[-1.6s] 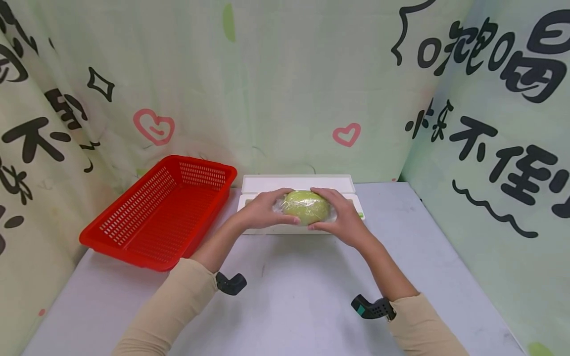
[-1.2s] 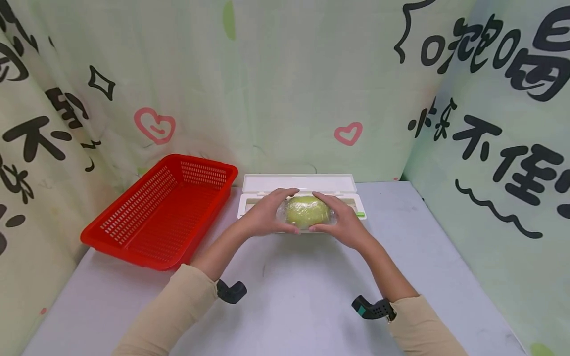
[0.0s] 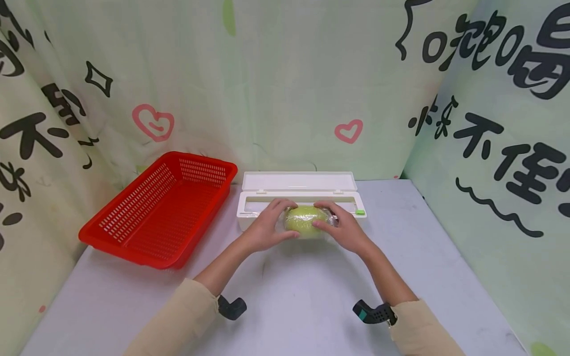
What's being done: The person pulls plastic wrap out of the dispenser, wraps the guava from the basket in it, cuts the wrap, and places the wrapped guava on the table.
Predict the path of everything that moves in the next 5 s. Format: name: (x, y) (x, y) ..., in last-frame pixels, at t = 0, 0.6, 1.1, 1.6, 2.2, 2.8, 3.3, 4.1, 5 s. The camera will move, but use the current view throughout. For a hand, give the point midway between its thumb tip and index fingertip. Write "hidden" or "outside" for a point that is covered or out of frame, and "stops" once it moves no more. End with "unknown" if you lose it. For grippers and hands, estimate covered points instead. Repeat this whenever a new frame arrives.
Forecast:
green guava in clear plastic wrap: (305, 222) (306, 229) (305, 234) (304, 238) stops
left hand: (306, 219) (306, 223) (304, 231) (303, 234) (302, 233) (284, 218) (274, 213) (265, 212) (260, 211)
right hand: (320, 212) (320, 224) (319, 229) (318, 236) (318, 234) (337, 225) (349, 221) (361, 216) (357, 213)

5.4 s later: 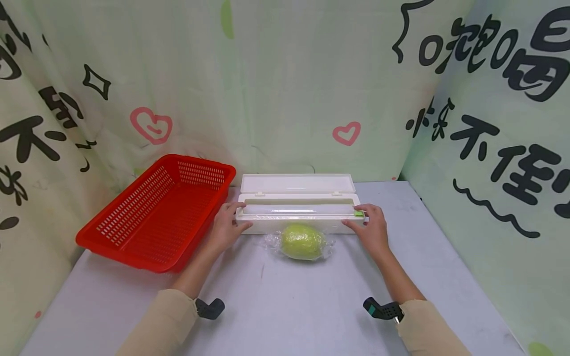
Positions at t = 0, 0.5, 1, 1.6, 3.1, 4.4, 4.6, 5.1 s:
small green cutter slider: (359, 214) (359, 214) (355, 213) (348, 214) (333, 214) (321, 214) stops
left hand: (257, 212) (255, 210) (255, 211) (255, 211) (255, 211) (257, 208) (260, 208) (269, 209)
right hand: (356, 214) (360, 215) (358, 215) (354, 214) (344, 215) stops

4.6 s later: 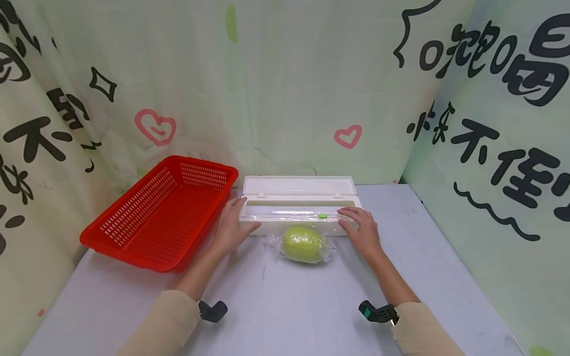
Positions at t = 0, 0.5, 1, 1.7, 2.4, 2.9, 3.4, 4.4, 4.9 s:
left hand: (261, 209) (271, 210) (279, 215) (285, 216) (294, 215) (301, 216) (306, 215) (318, 215) (323, 215)

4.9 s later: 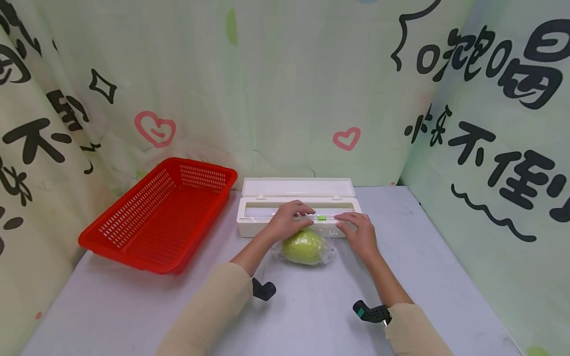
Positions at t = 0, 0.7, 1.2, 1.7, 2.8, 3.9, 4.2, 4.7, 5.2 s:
small green cutter slider: (322, 219) (322, 218) (322, 218) (321, 218) (306, 217) (299, 218) (294, 218) (268, 218) (250, 218)
left hand: (322, 217) (327, 217) (329, 218) (328, 218) (314, 218) (306, 219) (300, 218) (275, 216) (258, 216)

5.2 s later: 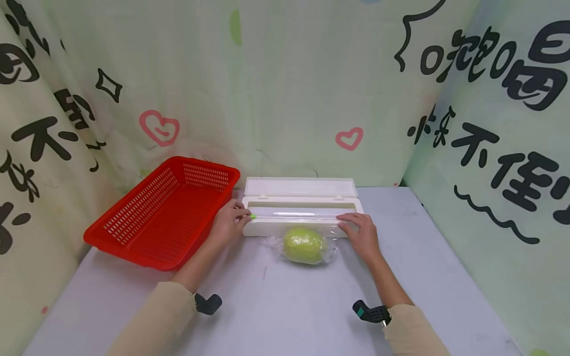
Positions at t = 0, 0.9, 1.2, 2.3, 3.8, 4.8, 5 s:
left hand: (260, 215) (261, 212) (266, 216) (263, 237) (285, 239) (282, 229) (284, 229)
right hand: (345, 219) (346, 219) (346, 219) (345, 246) (317, 241) stops

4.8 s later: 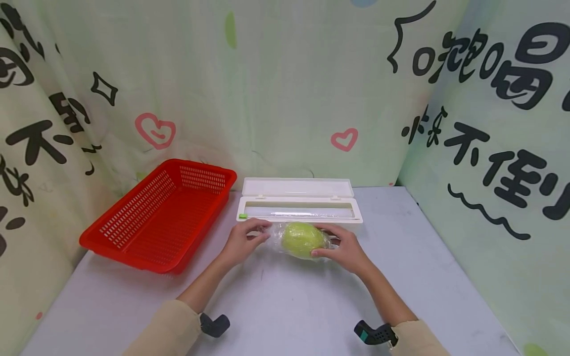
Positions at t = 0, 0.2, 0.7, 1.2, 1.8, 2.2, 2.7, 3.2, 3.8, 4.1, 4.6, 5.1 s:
green guava in clear plastic wrap: (302, 240) (300, 241) (303, 236) (306, 233) (302, 237) (307, 230) stops
left hand: (279, 229) (281, 229) (284, 220) (288, 227) (286, 231) (291, 222) (292, 225) (288, 219) (291, 223) stops

